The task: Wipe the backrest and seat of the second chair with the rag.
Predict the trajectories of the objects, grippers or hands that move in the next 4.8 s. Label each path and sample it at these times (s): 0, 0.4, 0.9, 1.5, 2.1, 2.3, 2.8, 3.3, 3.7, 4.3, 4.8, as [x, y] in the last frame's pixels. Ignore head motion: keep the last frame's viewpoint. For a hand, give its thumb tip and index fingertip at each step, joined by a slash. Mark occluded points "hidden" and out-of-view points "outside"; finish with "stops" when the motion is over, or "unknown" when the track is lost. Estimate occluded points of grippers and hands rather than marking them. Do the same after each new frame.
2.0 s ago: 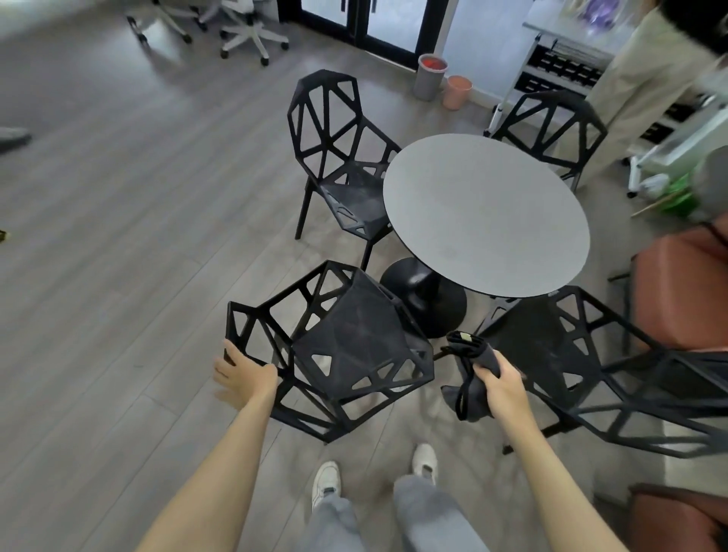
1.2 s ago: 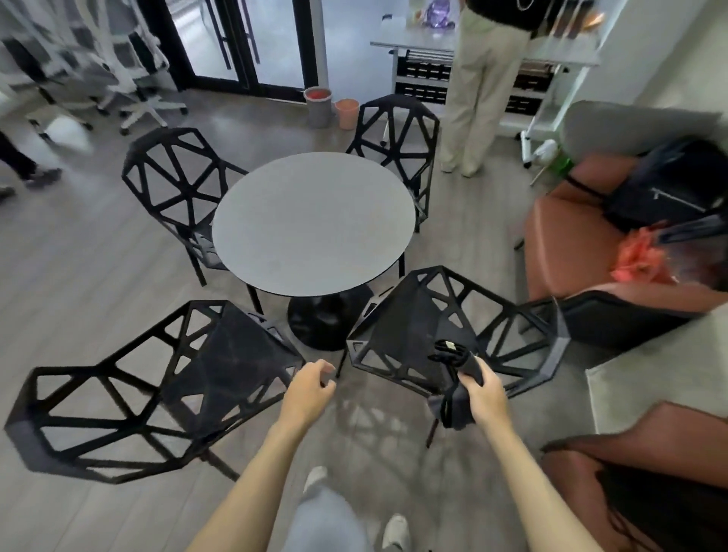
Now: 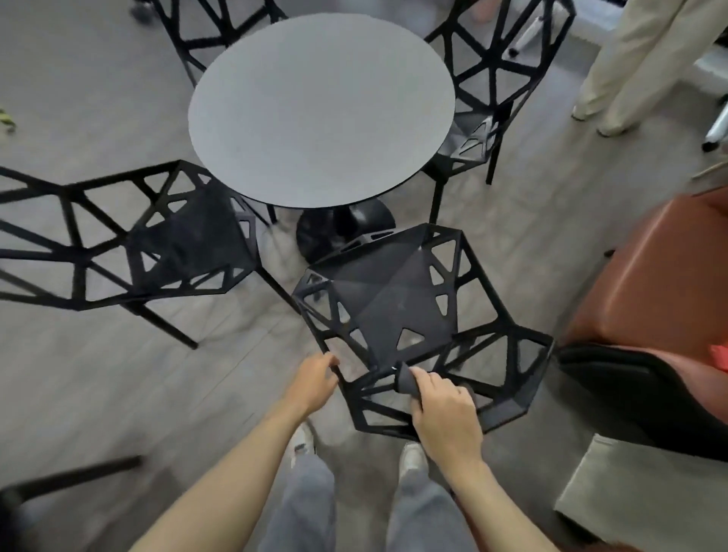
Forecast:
dark gray rag: [406, 380] [409, 380] [412, 410] [481, 386] [483, 408] [491, 405] [518, 366] [435, 405] [424, 389] [442, 347] [460, 361]
black lattice chair: [404, 324] [407, 321] [398, 326] [410, 320] [418, 326] [417, 330] [402, 336] [400, 334] [401, 318] [406, 309] [417, 316]
left hand: [330, 372]/[336, 363] [343, 355]/[344, 358] [335, 376]/[344, 360] [408, 402]/[395, 379] [402, 399]/[403, 403] [411, 407]/[413, 405] [449, 439]/[444, 423] [359, 401]/[355, 389] [313, 362]/[304, 364] [306, 364]/[318, 369] [333, 404]/[330, 403]
right hand: [415, 401]/[415, 375] [415, 396]/[414, 378] [426, 416]/[417, 402] [497, 391]/[492, 376] [502, 426]/[501, 402] [516, 421]/[510, 399] [539, 367]/[536, 351] [448, 407]/[445, 393] [436, 395]/[437, 384] [454, 347]/[443, 336] [474, 361]/[464, 350]

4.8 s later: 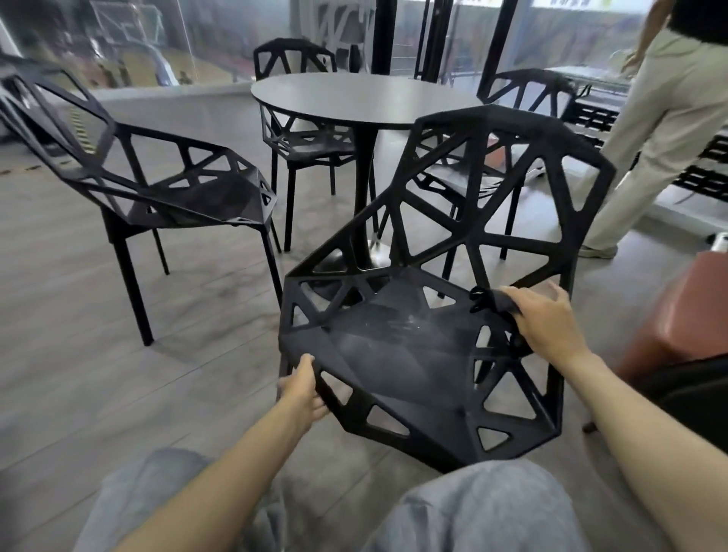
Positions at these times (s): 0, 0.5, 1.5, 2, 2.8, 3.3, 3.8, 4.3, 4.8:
dark gray rag: [497, 310] [388, 349] [330, 369] [378, 364] [278, 368] [297, 378] [326, 392] [348, 390] [428, 413]
black lattice chair: [432, 313] [438, 311] [417, 323] [397, 309] [382, 306] [378, 306] [376, 300] stops
left hand: [313, 355]/[306, 373] [315, 275]/[286, 251] [283, 287]/[279, 287] [270, 282]/[262, 287] [259, 287]/[246, 292] [253, 289]/[250, 291] [252, 290]/[239, 292] [258, 300]/[232, 291] [264, 288]/[230, 282]
right hand: [516, 306]/[502, 292] [365, 365]/[366, 338] [303, 406]/[295, 367] [349, 383]/[356, 353] [258, 412]/[251, 374] [277, 427]/[266, 384] [310, 430]/[302, 385] [308, 415]/[328, 369] [395, 445]/[414, 398]

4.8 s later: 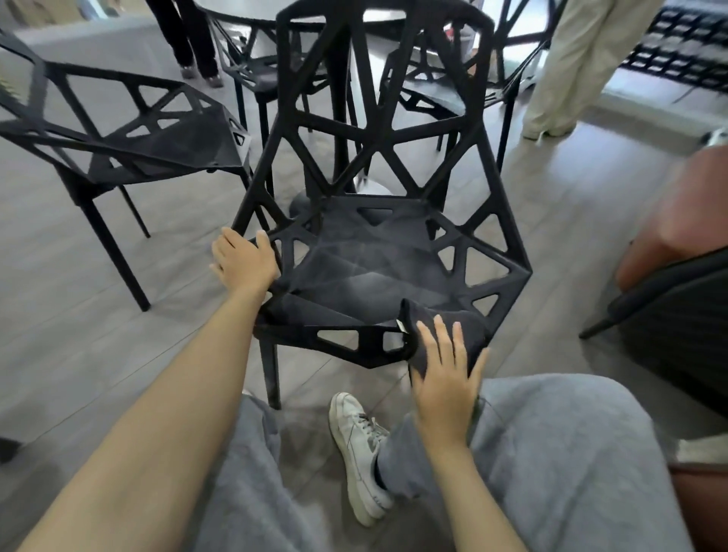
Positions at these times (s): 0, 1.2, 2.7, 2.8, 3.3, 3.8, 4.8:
dark gray rag: [444, 335] [378, 288] [410, 240] [408, 229] [393, 220] [337, 228] [376, 211]
left hand: [258, 231]/[220, 229] [270, 224]/[226, 220] [279, 206]/[238, 199] [279, 210]/[238, 201] [281, 209]/[239, 199] [279, 202]/[240, 200] [278, 202]/[241, 198]
right hand: [414, 368]/[429, 322] [337, 296]/[341, 274] [389, 251]/[397, 227] [386, 241]/[395, 218] [372, 231]/[381, 211] [320, 243]/[323, 214] [354, 216]/[363, 194]

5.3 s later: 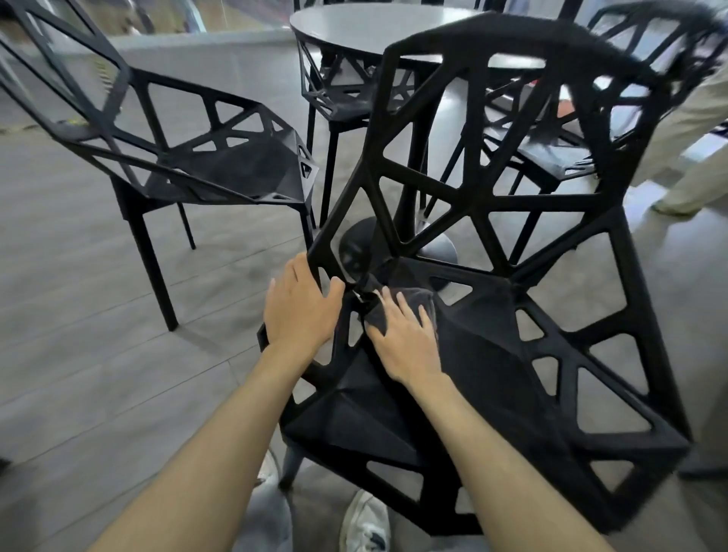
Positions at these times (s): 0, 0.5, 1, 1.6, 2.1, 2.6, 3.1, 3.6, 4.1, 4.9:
dark gray rag: [398, 310] [407, 309] [382, 293] [361, 301] [401, 291] [356, 388] [371, 320] [320, 344] [363, 318] [293, 395]
left hand: [333, 276]/[310, 258] [330, 263]/[323, 266] [322, 255]/[327, 266] [316, 258]/[330, 253] [317, 256]/[330, 249] [303, 269]/[316, 262] [299, 260]/[298, 249] [263, 259]/[290, 259] [255, 261]/[285, 282] [239, 264]/[270, 279]
right hand: [368, 319]/[379, 286] [380, 316]/[392, 287] [354, 281]/[382, 266] [338, 314]/[354, 277] [373, 293]/[397, 268] [323, 415]/[335, 364] [343, 309]/[373, 283] [277, 344]/[311, 306] [342, 315]/[365, 293] [273, 439]/[278, 379]

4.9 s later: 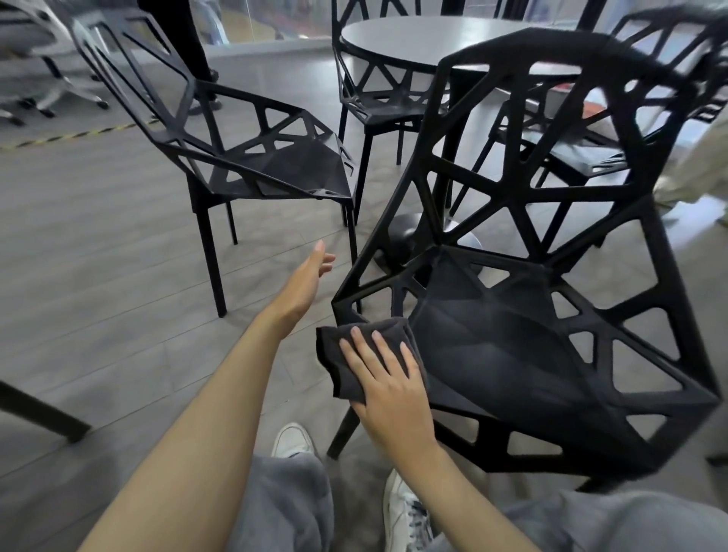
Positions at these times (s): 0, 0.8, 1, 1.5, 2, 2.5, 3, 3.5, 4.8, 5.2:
dark gray rag: [364, 355] [447, 394] [501, 412] [462, 396] [631, 393] [678, 398] [656, 373] [660, 388] [607, 308] [586, 339]
left hand: [320, 243]/[339, 259] [379, 276]/[354, 261] [377, 284]/[349, 267] [434, 317]/[421, 296] [464, 351]/[449, 329] [598, 318]/[574, 298] [530, 354]/[515, 342] [575, 350]/[555, 331] [525, 339]/[510, 315] [521, 318]/[507, 299]
right hand: [349, 392]/[351, 341] [432, 435]/[425, 380] [482, 458]/[484, 398] [468, 450]/[439, 394] [589, 422]/[596, 382] [641, 427]/[654, 385] [637, 395]/[634, 366] [655, 409]/[645, 387] [607, 319]/[602, 313] [576, 357]/[572, 344]

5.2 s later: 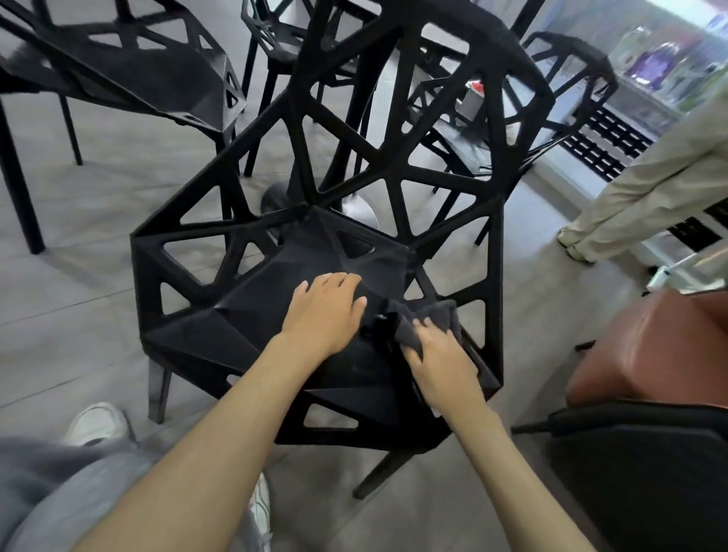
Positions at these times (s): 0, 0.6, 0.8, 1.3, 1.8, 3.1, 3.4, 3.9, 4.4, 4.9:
dark gray rag: [421, 322] [413, 281] [404, 252] [412, 316] [401, 248] [470, 335] [482, 369] [484, 241] [475, 325] [479, 210]
left hand: [361, 294]/[356, 273] [342, 300]/[335, 269] [342, 303]/[335, 276] [352, 317]/[346, 289] [355, 312]/[350, 282] [417, 351]/[408, 321] [424, 358]/[414, 323] [433, 343]/[414, 320] [435, 343]/[402, 298] [433, 342]/[407, 295]
right hand: [407, 339]/[410, 326] [407, 293]/[408, 275] [402, 257]/[401, 248] [405, 333]/[398, 308] [404, 258]/[400, 239] [471, 358]/[454, 343] [498, 396]/[479, 372] [495, 265]/[473, 254] [486, 354]/[468, 338] [479, 238]/[468, 220]

